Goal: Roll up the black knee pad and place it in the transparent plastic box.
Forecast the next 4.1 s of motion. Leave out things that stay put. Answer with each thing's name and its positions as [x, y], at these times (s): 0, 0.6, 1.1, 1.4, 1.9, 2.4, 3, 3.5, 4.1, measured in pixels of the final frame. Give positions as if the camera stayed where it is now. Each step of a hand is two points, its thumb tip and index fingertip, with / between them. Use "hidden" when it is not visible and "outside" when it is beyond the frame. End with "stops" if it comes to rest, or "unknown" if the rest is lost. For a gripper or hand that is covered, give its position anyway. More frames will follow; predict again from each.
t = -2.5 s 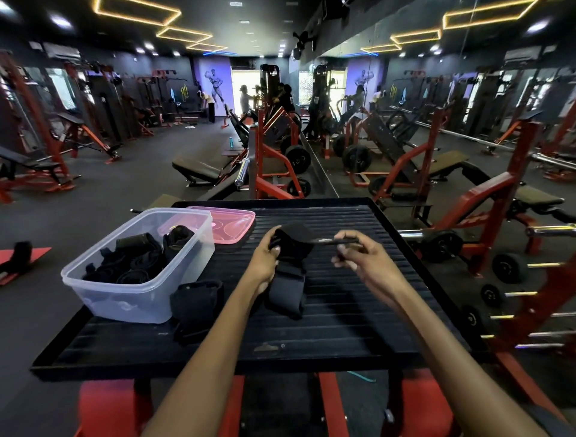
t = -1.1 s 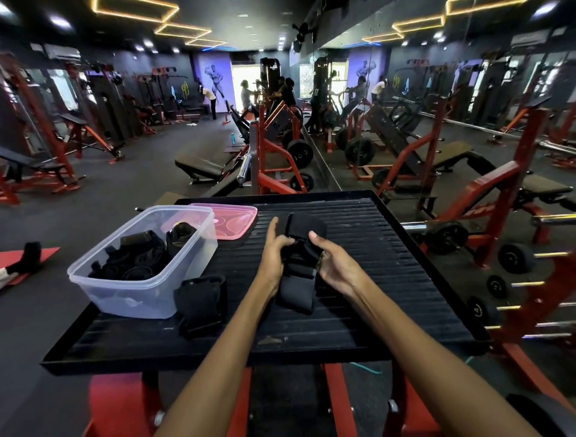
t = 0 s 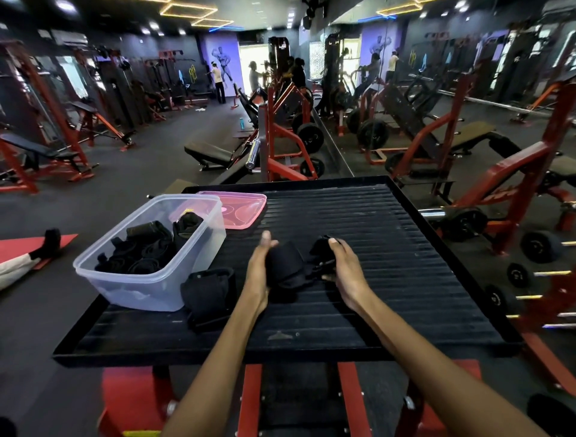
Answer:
black knee pad: [300, 264] [303, 276] [307, 280] [301, 273] [297, 281] [291, 271] [291, 272] [296, 264] [302, 269]
left hand: [272, 230]/[281, 240] [312, 294]/[297, 245] [312, 303]/[306, 246] [315, 293]/[294, 255] [307, 299]/[300, 256] [305, 293]/[279, 241] [309, 286]/[295, 256] [286, 248]/[278, 237] [305, 265]/[290, 249]
right hand: [329, 240]/[318, 240] [315, 249]/[309, 245] [307, 262]/[302, 257] [313, 259]/[307, 250] [300, 268]/[294, 266] [300, 271]/[303, 255] [306, 279]/[301, 271] [305, 266]/[300, 248] [308, 274]/[305, 262]

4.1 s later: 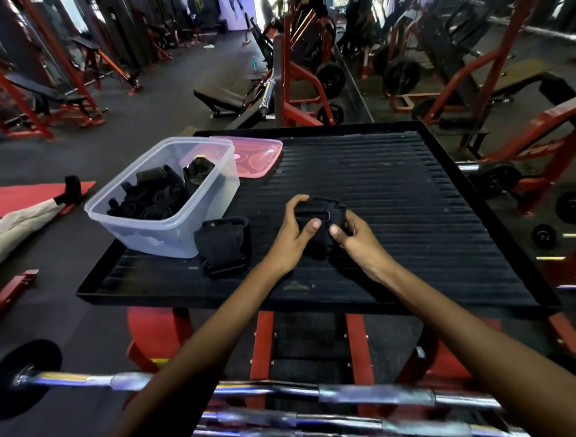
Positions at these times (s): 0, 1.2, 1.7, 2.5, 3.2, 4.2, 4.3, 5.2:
black knee pad: [320, 222] [302, 220] [294, 212] [255, 166] [218, 129] [210, 153] [209, 155] [217, 166]
black knee pad: [223, 244] [222, 237] [238, 224] [175, 140] [187, 163] [178, 162] [176, 162] [161, 168]
left hand: [325, 217]/[308, 200] [255, 237]/[201, 234] [262, 242]/[216, 211] [184, 150]/[161, 126] [181, 159]/[177, 143] [172, 162]/[163, 137] [163, 165]/[151, 142] [138, 184]/[151, 166]
right hand: [327, 227]/[324, 214] [284, 239]/[308, 206] [275, 228]/[300, 202] [221, 172]/[254, 151] [173, 133]/[209, 104] [192, 160]/[207, 140] [195, 164]/[206, 146] [252, 166]/[253, 160]

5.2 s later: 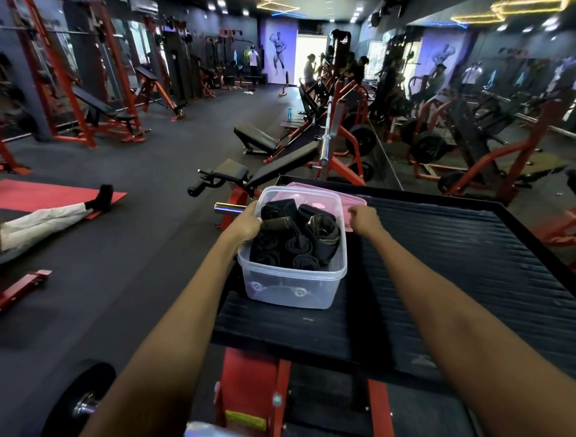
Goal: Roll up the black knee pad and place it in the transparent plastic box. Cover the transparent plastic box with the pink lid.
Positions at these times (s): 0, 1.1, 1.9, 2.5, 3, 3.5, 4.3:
pink plastic lid: [326, 205] [338, 160] [327, 175] [304, 217] [302, 220] [305, 222] [308, 216]
left hand: [257, 224]/[267, 208] [301, 187]/[286, 187] [303, 183]/[301, 189] [268, 222]/[261, 230] [263, 230]/[254, 231] [271, 227]/[272, 239] [267, 224]/[252, 239]
right hand: [350, 222]/[348, 215] [394, 175]/[375, 149] [391, 178]/[386, 175] [361, 234]/[348, 226] [363, 225]/[364, 226] [339, 213]/[342, 202] [358, 210]/[362, 218]

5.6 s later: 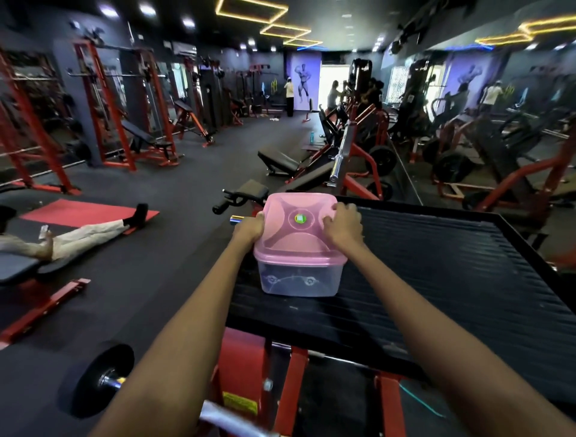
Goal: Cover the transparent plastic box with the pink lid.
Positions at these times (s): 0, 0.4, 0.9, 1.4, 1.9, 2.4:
pink plastic lid: [300, 224] [301, 230] [303, 236] stops
left hand: [262, 214]/[256, 228] [263, 211]/[259, 223] [263, 214]/[254, 223] [263, 216]/[257, 215] [282, 199]/[269, 204] [283, 199]/[268, 201]
right hand: [324, 215]/[328, 210] [288, 202]/[289, 204] [272, 208]/[271, 214] [289, 185]/[293, 189] [330, 197]/[332, 200] [332, 200]/[338, 209]

